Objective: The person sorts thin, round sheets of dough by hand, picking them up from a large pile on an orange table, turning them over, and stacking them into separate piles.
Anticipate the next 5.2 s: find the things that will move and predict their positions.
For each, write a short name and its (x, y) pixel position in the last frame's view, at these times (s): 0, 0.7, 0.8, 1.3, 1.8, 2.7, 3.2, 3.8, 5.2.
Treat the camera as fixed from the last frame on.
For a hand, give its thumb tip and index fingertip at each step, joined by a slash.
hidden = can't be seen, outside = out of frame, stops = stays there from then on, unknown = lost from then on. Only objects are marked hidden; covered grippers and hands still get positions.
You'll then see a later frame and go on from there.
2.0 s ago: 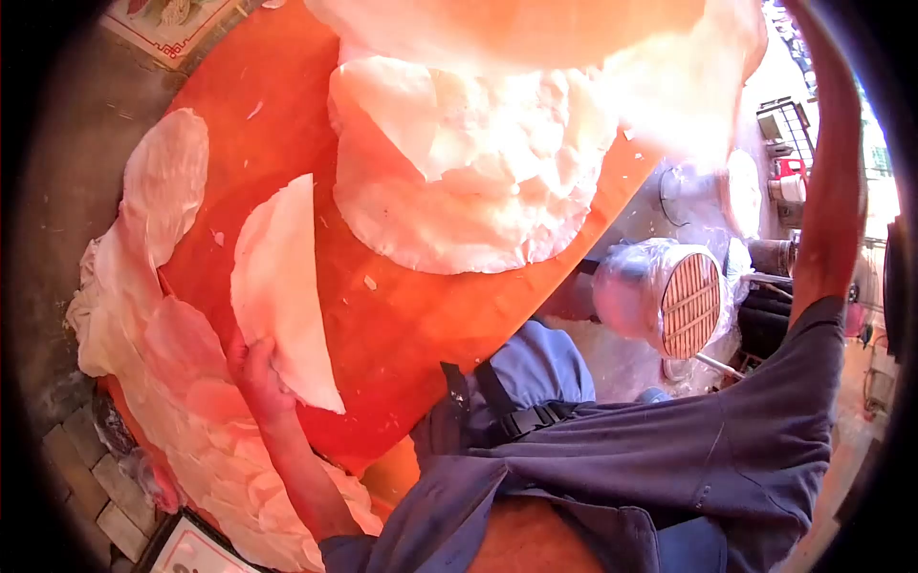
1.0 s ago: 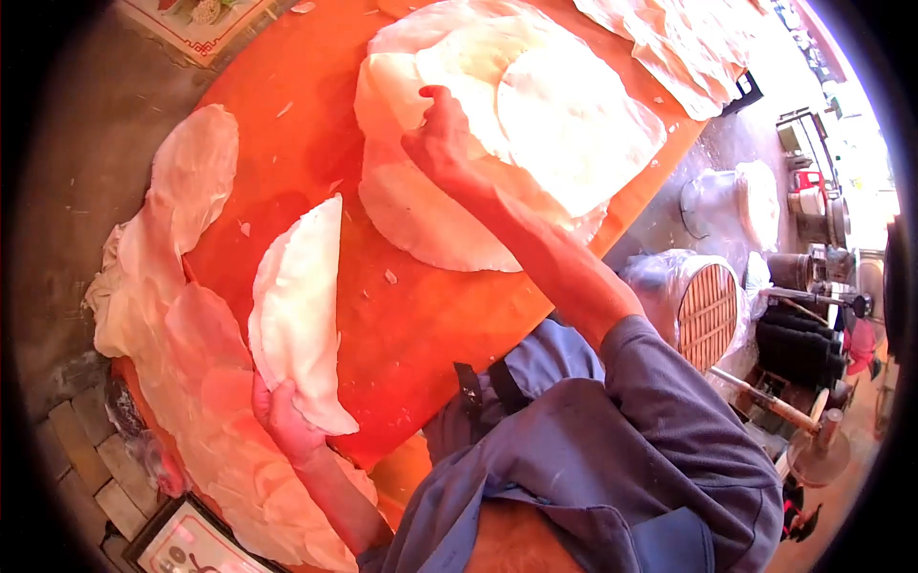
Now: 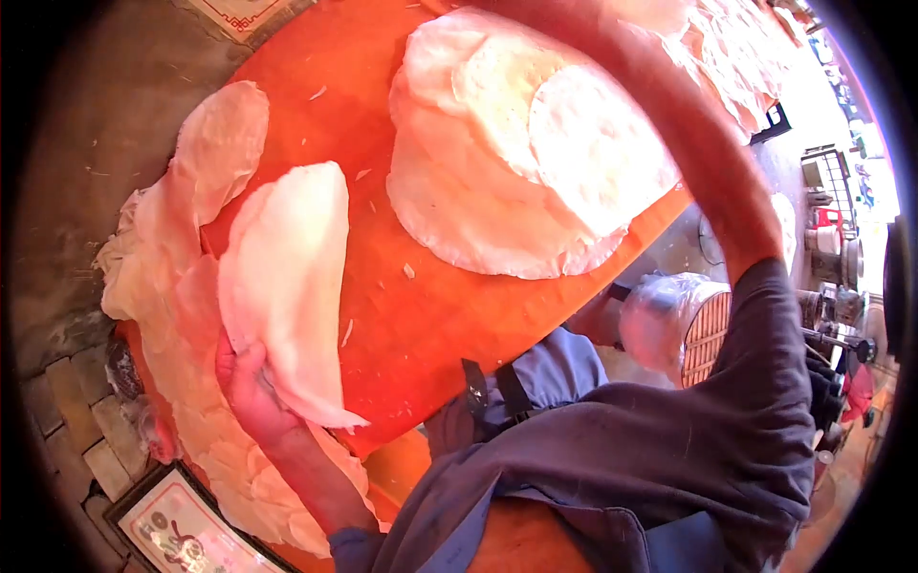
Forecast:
thin round dough sheet: (287, 286) (416, 115) (457, 140) (457, 140) (457, 140) (457, 140) (457, 140) (457, 140) hidden
thin round dough sheet: (595, 136) (595, 136) (595, 136) (671, 129) (683, 126) (521, 136) (492, 134) stops
thin round dough sheet: (222, 146) (222, 146) (222, 146) (222, 146) (222, 146) (222, 146) (221, 137) (318, 222) (383, 213)
left hand: (242, 338)/(232, 290) (332, 172)/(325, 148) (370, 215)/(363, 208) (377, 269)/(367, 254) (377, 271)/(369, 257) (336, 230)/(327, 219) (226, 174)/(210, 158) (355, 271)/(351, 256) (386, 338)/(373, 321)
right hand: (406, 25)/(383, 10) (632, 178)/(629, 173) (655, 184)/(651, 187) (722, 130)/(718, 136) outside (529, 139)/(549, 105) (531, 137)/(538, 100) (369, 168)/(375, 170) (407, 181)/(402, 184)

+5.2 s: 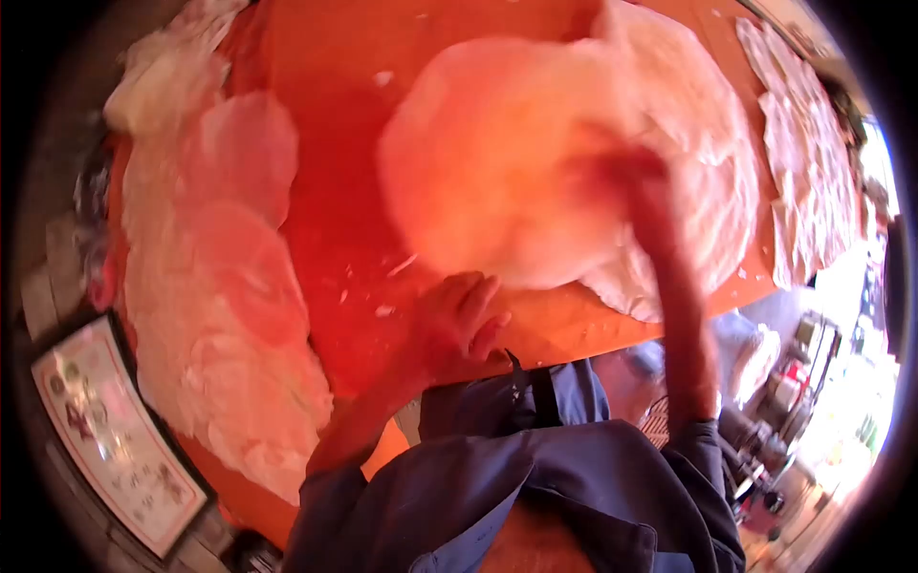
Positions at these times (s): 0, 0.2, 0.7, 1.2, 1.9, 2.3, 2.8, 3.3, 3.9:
thin round dough sheet: (502, 160) (699, 71) (659, 151) (659, 151) (659, 151) (659, 151) (659, 151) hidden hidden
thin round dough sheet: hidden hidden hidden hidden (235, 463) (234, 454) (263, 462) (293, 430) (478, 363)
thin round dough sheet: hidden hidden hidden (277, 375) (248, 426) (248, 416) (303, 374) (814, 245) (723, 213)
thin round dough sheet: hidden hidden hidden hidden hidden hidden (315, 372) (558, 169) (558, 169)
left hand: (491, 310)/(486, 285) (364, 290)/(341, 265) (314, 361)/(282, 353) (319, 452)/(300, 457) (281, 453)/(264, 462) (275, 451)/(266, 448) (260, 469)/(250, 464) (296, 463)/(275, 455) (454, 487)/(425, 416)
right hand: (615, 172)/(599, 166) (804, 127)/(792, 92) (564, 296)/(557, 267) (390, 440)/(383, 433) (282, 425)/(283, 410) (276, 407)/(285, 394) (346, 338)/(349, 326) unknown

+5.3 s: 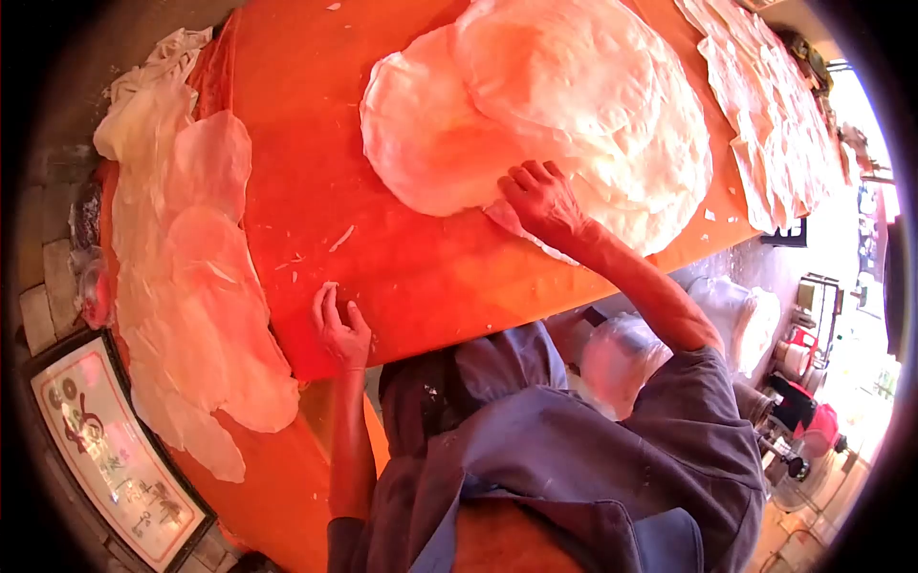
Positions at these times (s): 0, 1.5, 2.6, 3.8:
thin round dough sheet: (229, 337) (203, 392) (570, 102) hidden
thin round dough sheet: hidden (176, 350) (273, 336) (531, 100)
left hand: (349, 302)/(333, 285) (211, 371)/(208, 370) (298, 357)/(300, 357) (298, 383)/(283, 368)
right hand: (509, 203)/(509, 187) (253, 370)/(266, 374) (551, 180)/(558, 164) (549, 112)/(549, 96)

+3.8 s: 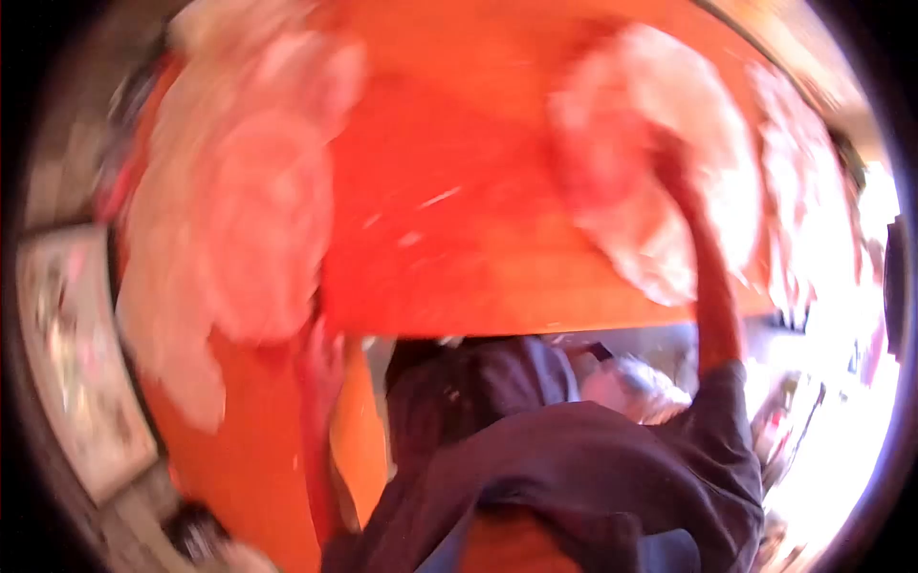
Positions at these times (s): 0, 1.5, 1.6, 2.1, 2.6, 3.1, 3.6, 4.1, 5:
thin round dough sheet: (638, 136) (652, 161) (652, 161) (652, 161) (652, 161) (652, 161) hidden hidden hidden
thin round dough sheet: (265, 229) (242, 247) (236, 245) (320, 228) (358, 270) (358, 266) (718, 169) hidden hidden
thin round dough sheet: hidden (140, 279) (134, 281) (294, 224) (361, 182) (384, 185) (703, 116) (650, 134) (654, 156)
thin round dough sheet: hidden hidden hidden (177, 292) (177, 292) (177, 292) (177, 292) (177, 292) (183, 272)
left hand: (338, 337)/(323, 317) (167, 314)/(164, 311) (165, 316)/(162, 312) (323, 266)/(319, 240) (347, 323)/(331, 298) (463, 266)/(452, 240) (397, 303)/(386, 275) (247, 324)/(234, 313) (189, 272)/(187, 263)
right hand: (648, 151)/(650, 138) (315, 191)/(331, 191) (313, 191)/(328, 192) (384, 185)/(382, 191) (418, 202)/(416, 202) (460, 220)/(459, 207) (778, 59)/(770, 24) (595, 213)/(605, 174) (323, 175)/(335, 160)

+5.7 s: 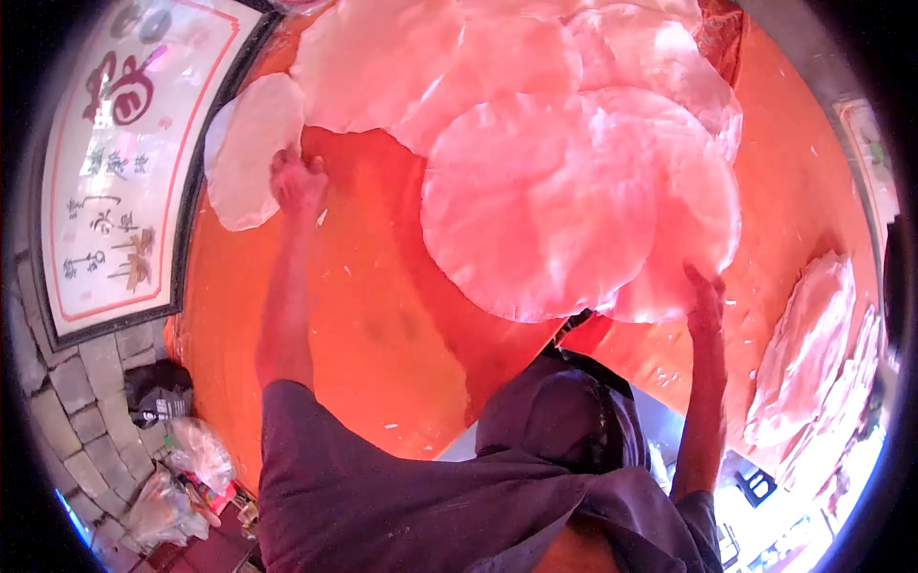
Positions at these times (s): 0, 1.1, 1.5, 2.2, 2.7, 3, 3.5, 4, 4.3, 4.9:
thin round dough sheet: (667, 201) (743, 265) hidden hidden hidden hidden hidden hidden hidden hidden
thin round dough sheet: (538, 208) (538, 208) (538, 208) (538, 208) (533, 204) (524, 204) (691, 238) (873, 409) hidden hidden
thin round dough sheet: (255, 150) (428, 69) (646, 185) (828, 350) (811, 351) (811, 351) (811, 351) hidden hidden hidden
thin round dough sheet: hidden hidden hidden hidden (455, 76) (455, 76) (467, 78) (496, 60) (710, 245) (714, 328)
thin round dough sheet: hidden hidden hidden hidden hidden hidden hidden (602, 81) (801, 297) (800, 306)
left hand: (313, 158)/(294, 149) (418, 94)/(424, 63) (637, 184)/(635, 129) (857, 351)/(856, 338) (590, 278)/(589, 250) (530, 246)/(521, 214) (549, 138)/(534, 113) (552, 91)/(549, 87) (729, 306)/(719, 301) (738, 315)/(728, 319)
right hand: (693, 266)/(694, 253) (783, 312)/(784, 298) unknown

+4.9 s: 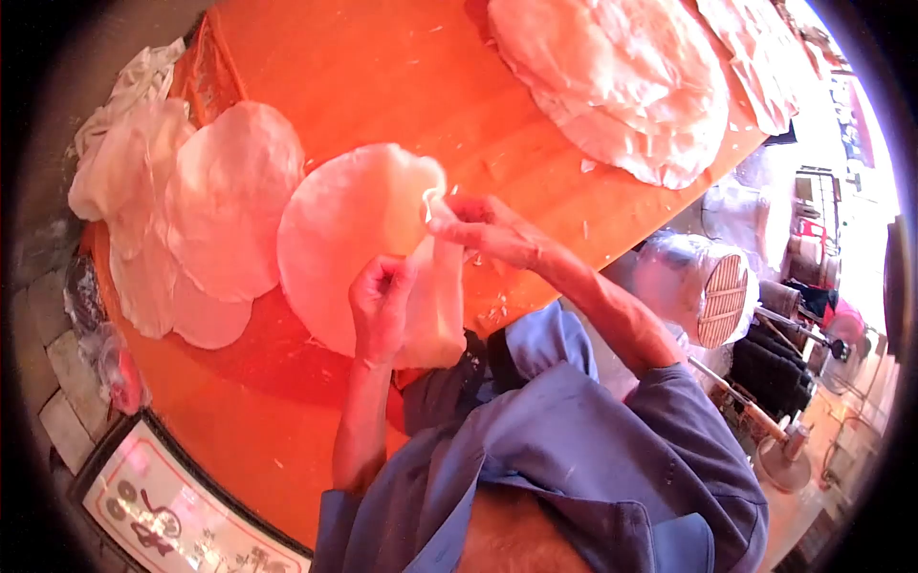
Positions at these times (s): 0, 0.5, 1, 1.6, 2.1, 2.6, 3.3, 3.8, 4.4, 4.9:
thin round dough sheet: (427, 279) (572, 75) (639, 2) hidden hidden hidden hidden hidden hidden hidden
thin round dough sheet: (351, 246) (358, 189) (368, 202) (509, 32) (635, 6) (515, 22) hidden hidden hidden hidden
thin round dough sheet: (234, 201) (234, 201) (234, 201) (234, 201) (227, 197) (283, 216) outside (606, 4) (636, 40) (636, 40)
thin round dough sheet: (208, 308) (208, 308) (208, 308) (208, 308) (208, 308) (208, 308) (198, 256) (265, 196) (432, 167) (778, 37)
left hand: (406, 265)/(406, 279) (245, 303)/(252, 280) (293, 270)/(304, 271) (443, 205)/(436, 176) (281, 241)/(268, 226) (344, 284)/(343, 275) (232, 292)/(228, 289) (285, 275)/(286, 276) (493, 262)/(497, 247) (395, 240)/(390, 222)
right hand: (435, 227)/(426, 230) (690, 15)/(672, 0) outside outside (620, 59)/(610, 37) (381, 139)/(363, 171) unknown

